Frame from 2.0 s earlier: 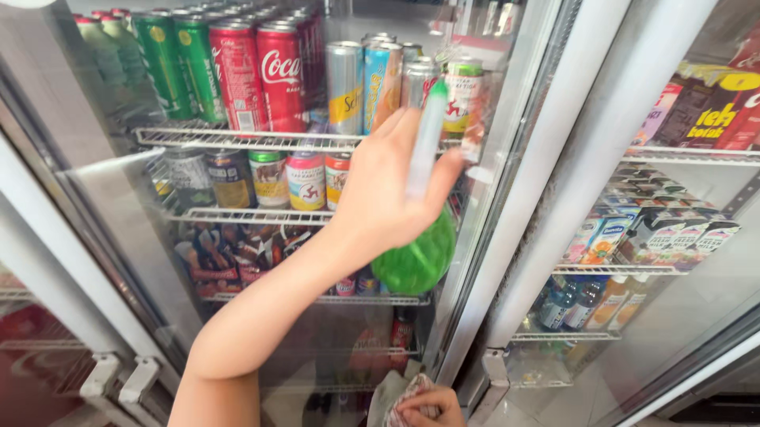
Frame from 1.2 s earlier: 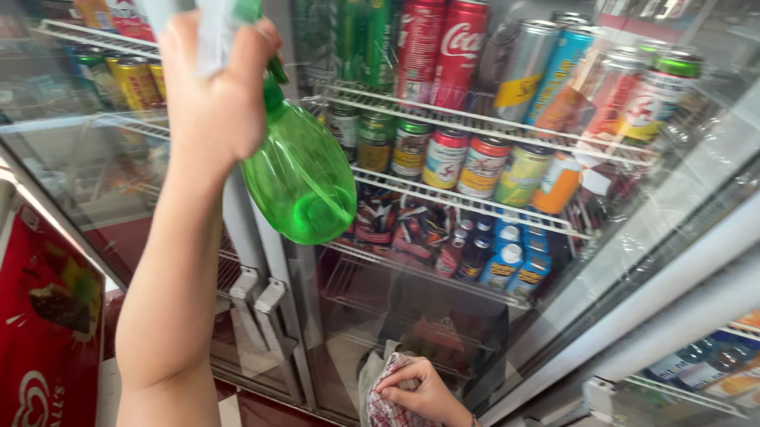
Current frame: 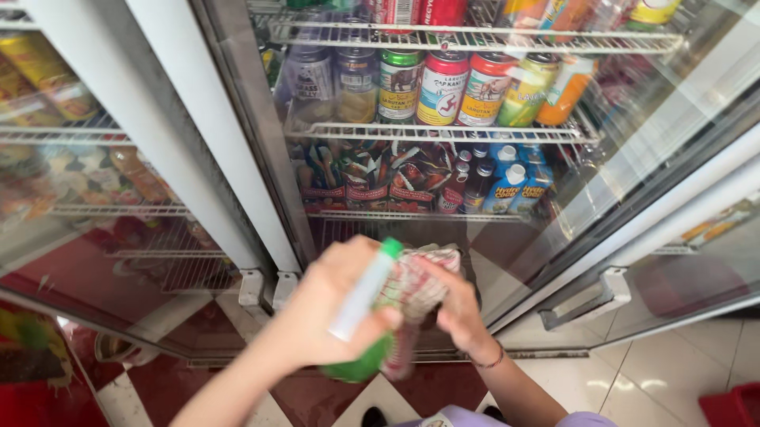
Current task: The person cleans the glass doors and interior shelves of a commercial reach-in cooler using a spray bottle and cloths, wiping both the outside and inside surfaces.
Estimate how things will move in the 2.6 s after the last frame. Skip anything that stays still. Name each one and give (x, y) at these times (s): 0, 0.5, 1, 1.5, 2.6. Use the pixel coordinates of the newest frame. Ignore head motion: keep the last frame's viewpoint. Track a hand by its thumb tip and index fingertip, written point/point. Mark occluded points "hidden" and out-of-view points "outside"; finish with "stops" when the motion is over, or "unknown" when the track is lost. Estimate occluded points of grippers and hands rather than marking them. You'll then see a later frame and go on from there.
green spray bottle: (360, 338) (467, 364) (470, 369) (461, 375) (467, 350)
red and white checked cloth: (418, 291) (480, 284) (427, 307) (451, 310) (413, 316)
olive-grey cloth: (389, 315) (419, 297) (452, 277) (424, 282) hidden
left hand: (395, 316)/(392, 270) (503, 341)/(503, 279) (436, 328)/(421, 294) (449, 333)/(453, 306) (438, 32)/outside
right hand: (438, 307)/(420, 267) (480, 338)/(471, 298) (493, 327)/(487, 320) (470, 343)/(475, 331) (491, 319)/(479, 302)

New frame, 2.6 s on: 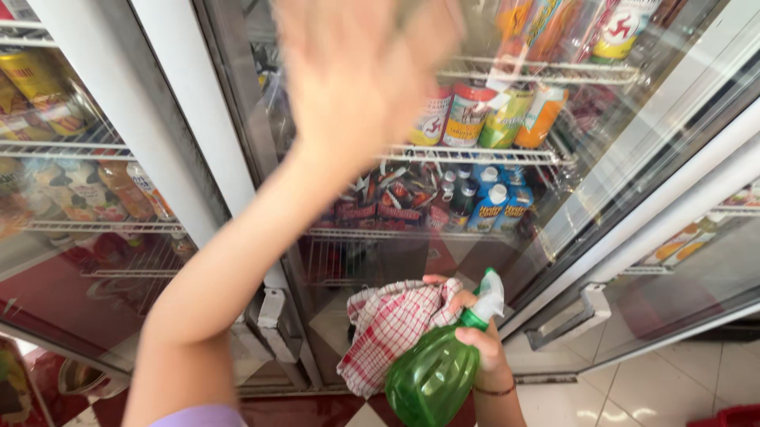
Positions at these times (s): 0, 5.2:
green spray bottle: (441, 365) (424, 362)
right hand: (464, 334)/(455, 318) (435, 324)/(424, 312)

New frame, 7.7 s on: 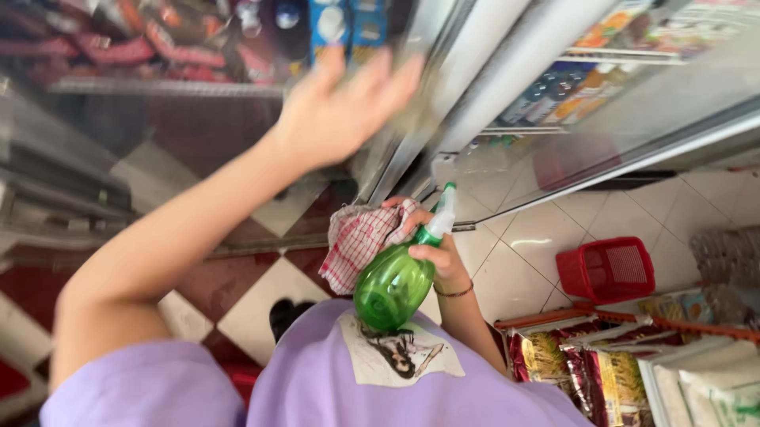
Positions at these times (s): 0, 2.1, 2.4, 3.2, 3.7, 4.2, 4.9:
green spray bottle: (398, 279) (293, 294) (296, 296) (361, 272) (409, 286) (425, 281) (422, 269)
red and white checked cloth: (360, 241) (248, 270) (255, 267) (327, 235) (382, 244) (403, 240) (395, 229)
olive-grey cloth: (410, 101) (136, 134) (212, 101) (229, 123) (344, 175) (493, 126) (406, 176)
left hand: (367, 110)/(392, 79) (153, 159)/(88, 134) (218, 119)/(204, 93) (220, 128)/(160, 89) (335, 194)/(363, 181) (474, 124)/(501, 102) (398, 182)/(406, 167)
right hand: (415, 252)/(408, 236) (299, 263)/(292, 253) (304, 264)/(294, 248) (377, 246)/(369, 227) (427, 258)/(425, 241) (446, 255)/(446, 238) (439, 251)/(429, 208)

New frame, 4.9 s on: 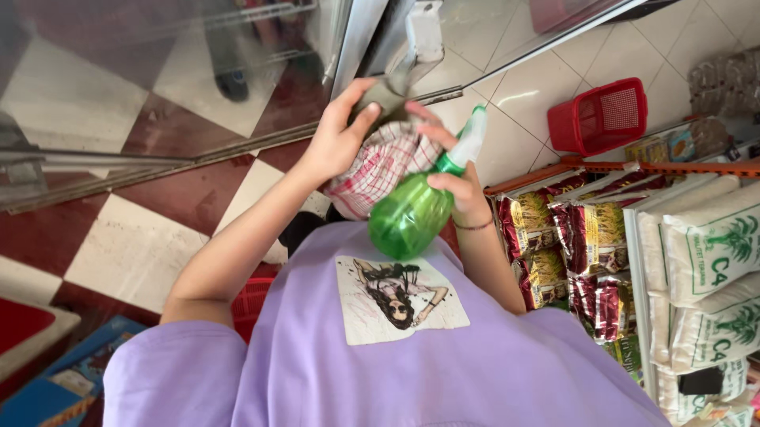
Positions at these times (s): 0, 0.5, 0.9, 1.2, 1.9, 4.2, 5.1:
green spray bottle: (416, 210) (413, 214) (406, 216) (428, 197) (413, 205) (213, 69) (239, 204)
red and white checked cloth: (380, 168) (367, 183) (370, 156) (312, 140) (249, 96) hidden outside
olive-grey cloth: (386, 97) (385, 116) (382, 94) (414, 94) (393, 122) (121, 92) (151, 163)
left hand: (377, 106)/(384, 85) (367, 126)/(373, 97) (359, 195)/(328, 109) (293, 173)/(282, 144) (276, 77)/(321, 69) unknown
right hand: (433, 187)/(417, 138) (435, 188)/(405, 108) (435, 180)/(414, 109) (452, 171)/(438, 104) (439, 176)/(427, 116) (158, 117)/(130, 71) (234, 190)/(174, 139)

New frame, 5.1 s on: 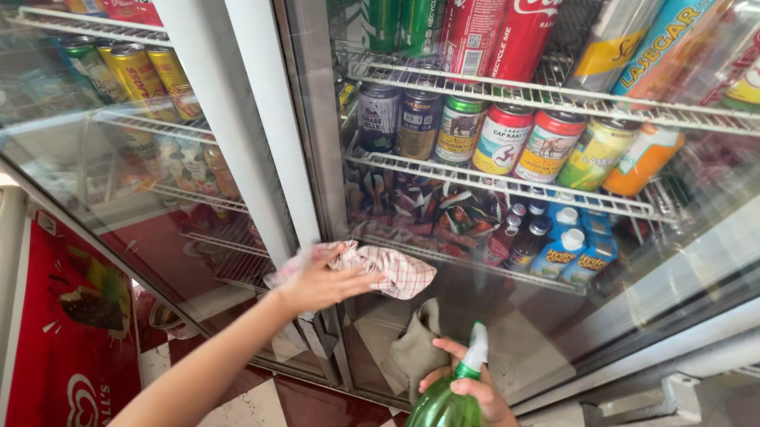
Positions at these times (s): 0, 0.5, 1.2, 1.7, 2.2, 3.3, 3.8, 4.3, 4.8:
green spray bottle: (451, 401) (450, 425) (447, 416) (466, 417) (470, 419) outside (458, 424) outside outside
red and white checked cloth: (362, 269) (341, 114) (337, 220) (415, 249) (408, 326) (406, 318) (415, 314) (426, 310) (438, 305)
olive-grey cloth: (418, 348) (421, 357) (430, 342) (461, 348) (463, 357) (460, 365) (440, 360) (444, 368) (470, 374)
left hand: (356, 247)/(371, 230) (441, 109)/(434, 111) (375, 236)/(385, 221) (425, 270)/(433, 257) (413, 337)/(429, 330) (392, 327)/(397, 322) unknown
right hand: (457, 388)/(434, 342) (462, 394)/(442, 349) (464, 389)/(447, 345) (485, 390)/(478, 348) (493, 394)/(487, 354) (490, 407)/(481, 377) (474, 401)/(464, 371) (479, 405)/(470, 375) (492, 415)/(490, 386)

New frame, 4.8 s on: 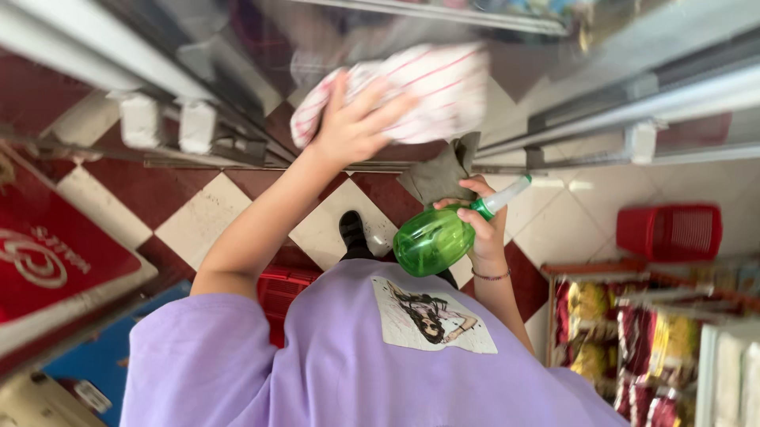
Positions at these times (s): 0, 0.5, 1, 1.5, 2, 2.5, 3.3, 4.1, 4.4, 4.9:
green spray bottle: (438, 237) (529, 242) (581, 244) (578, 264) (509, 272) (383, 315) (259, 407) outside outside hidden
red and white checked cloth: (404, 95) (419, 138) (658, 82) (446, 164) (508, 190) (324, 262) (145, 392) (159, 320) (219, 290) hidden
olive-grey cloth: (441, 173) (546, 180) (596, 180) (573, 205) (532, 152) (334, 211) (128, 353) (109, 268) (192, 238) hidden
left hand: (391, 128)/(396, 116) (417, 152)/(440, 145) (639, 104)/(669, 89) (451, 181)/(463, 170) (506, 231)/(507, 212) (375, 303)/(348, 295) (199, 413)/(175, 404) outside outside unknown
right hand: (464, 212)/(462, 183) (559, 225)/(565, 196) (607, 226)/(613, 198) (591, 244)/(587, 214) (519, 244)/(505, 188) (362, 287)/(340, 239) (231, 392)/(175, 348) (177, 297)/(154, 285) (247, 283)/(232, 266) (329, 250)/(316, 231)

